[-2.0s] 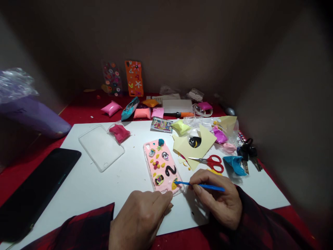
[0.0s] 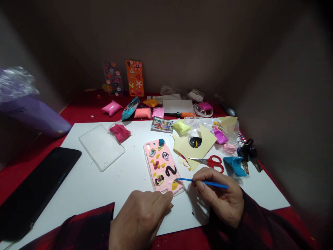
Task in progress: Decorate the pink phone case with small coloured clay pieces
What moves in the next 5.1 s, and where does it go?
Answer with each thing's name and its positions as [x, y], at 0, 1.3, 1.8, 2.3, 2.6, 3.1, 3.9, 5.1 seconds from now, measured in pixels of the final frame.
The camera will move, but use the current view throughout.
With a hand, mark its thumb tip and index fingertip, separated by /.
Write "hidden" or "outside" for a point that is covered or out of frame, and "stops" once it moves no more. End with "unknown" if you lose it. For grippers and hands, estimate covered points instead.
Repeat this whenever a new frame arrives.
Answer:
blue plastic sculpting tool: [202, 182] [203, 183] [200, 188] [201, 189] [201, 189] [201, 191] [201, 192] [210, 157]
left hand: [167, 205]/[171, 204] [166, 205]/[172, 203] [166, 205]/[170, 205] [166, 205]/[171, 206] [166, 205]/[171, 206] [167, 205]/[170, 206] [167, 206]/[171, 207] [164, 198]/[167, 203]
right hand: [198, 182]/[194, 184] [198, 183]/[195, 187] [195, 187]/[193, 194] [196, 189]/[194, 196] [196, 189]/[194, 195] [196, 190]/[194, 196] [195, 191]/[193, 198] [211, 157]/[207, 156]

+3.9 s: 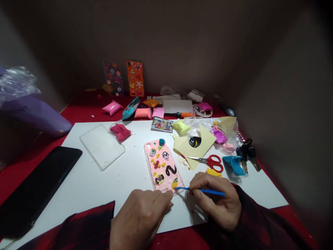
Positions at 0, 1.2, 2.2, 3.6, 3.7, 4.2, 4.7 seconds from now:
blue plastic sculpting tool: [200, 190] [209, 156] [206, 166] stops
left hand: [167, 204]/[171, 205] [164, 195]/[167, 200] [162, 189]/[167, 194] [164, 196]/[168, 202] [166, 197]/[168, 208] [166, 198]/[166, 210] [163, 197]/[169, 202]
right hand: [195, 190]/[193, 196] [210, 156]/[207, 155] [177, 190]/[174, 193] [179, 189]/[179, 195] [178, 190]/[178, 197] [175, 189]/[178, 197] [178, 191]/[178, 197]

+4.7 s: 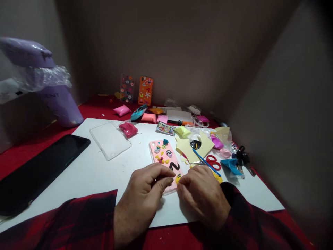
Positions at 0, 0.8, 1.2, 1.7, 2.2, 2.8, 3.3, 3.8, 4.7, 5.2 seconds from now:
left hand: [171, 178]/[177, 183] [183, 179]/[177, 199] [184, 177]/[177, 200] [183, 185]/[179, 199] [184, 187]/[181, 183] [191, 189]/[182, 195] [192, 190]/[183, 196] [185, 174]/[179, 197] [186, 180]/[172, 193] [189, 192]/[178, 211]
right hand: [182, 182]/[183, 188] [186, 185]/[181, 189] [188, 186]/[181, 191] [190, 189]/[184, 194] [193, 183]/[192, 192] [192, 188]/[186, 194] [190, 189]/[193, 199] [189, 190]/[190, 196] [206, 189]/[204, 203] [187, 202]/[186, 207]

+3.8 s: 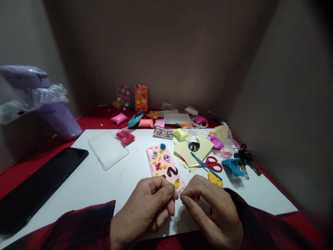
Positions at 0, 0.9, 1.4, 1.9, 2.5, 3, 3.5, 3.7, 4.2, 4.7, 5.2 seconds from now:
tiny dark teal clay strip: [180, 197] hidden hidden [180, 199] [178, 181] [178, 181] [177, 182] [177, 182] [177, 182] hidden hidden
left hand: [178, 180]/[174, 205] [179, 187]/[167, 201] [182, 200]/[173, 220] [176, 188]/[169, 212] [169, 196]/[174, 200] [171, 193]/[175, 195] [172, 195]/[174, 203] [171, 194]/[174, 202] [167, 195]/[174, 200] [165, 195]/[174, 199] [163, 194]/[174, 196]
right hand: [184, 196]/[185, 204] [199, 196]/[199, 211] [183, 211]/[181, 216] [186, 202]/[184, 209] [183, 180]/[181, 188] [183, 182]/[181, 188] [182, 183]/[182, 190] [183, 183]/[181, 189] stops

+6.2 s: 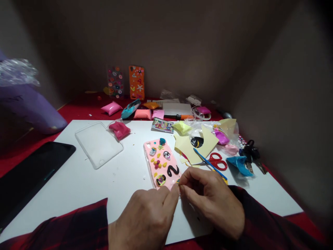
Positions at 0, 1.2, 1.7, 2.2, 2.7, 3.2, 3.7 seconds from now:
left hand: [166, 204]/[179, 191] [163, 205]/[180, 193] [167, 201]/[181, 191] [166, 201]/[180, 191] [166, 201]/[181, 194] [163, 202]/[176, 202] [163, 201]/[175, 211]
right hand: [184, 186]/[183, 192] [188, 188]/[184, 193] [193, 194]/[179, 191] [192, 193]/[180, 192] [193, 193]/[180, 193] [197, 192]/[182, 189] [193, 193]/[178, 187]

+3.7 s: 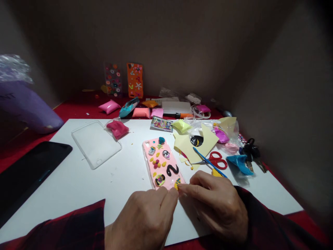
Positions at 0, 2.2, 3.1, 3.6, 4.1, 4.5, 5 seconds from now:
blue plastic sculpting tool: [210, 162] [212, 156] [190, 182] [187, 178] [216, 197] [211, 183] [209, 184]
left hand: [163, 202]/[174, 211] [162, 201]/[171, 212] [170, 206]/[165, 220] [173, 199]/[169, 218] [177, 213]/[176, 218] [169, 203]/[174, 201] [165, 203]/[175, 200]
right hand: [193, 193]/[177, 187] [216, 164]/[210, 158] [206, 170]/[207, 173] [209, 164]/[204, 162] [205, 197]/[196, 200] [197, 184]/[193, 191] [195, 186]/[191, 192]

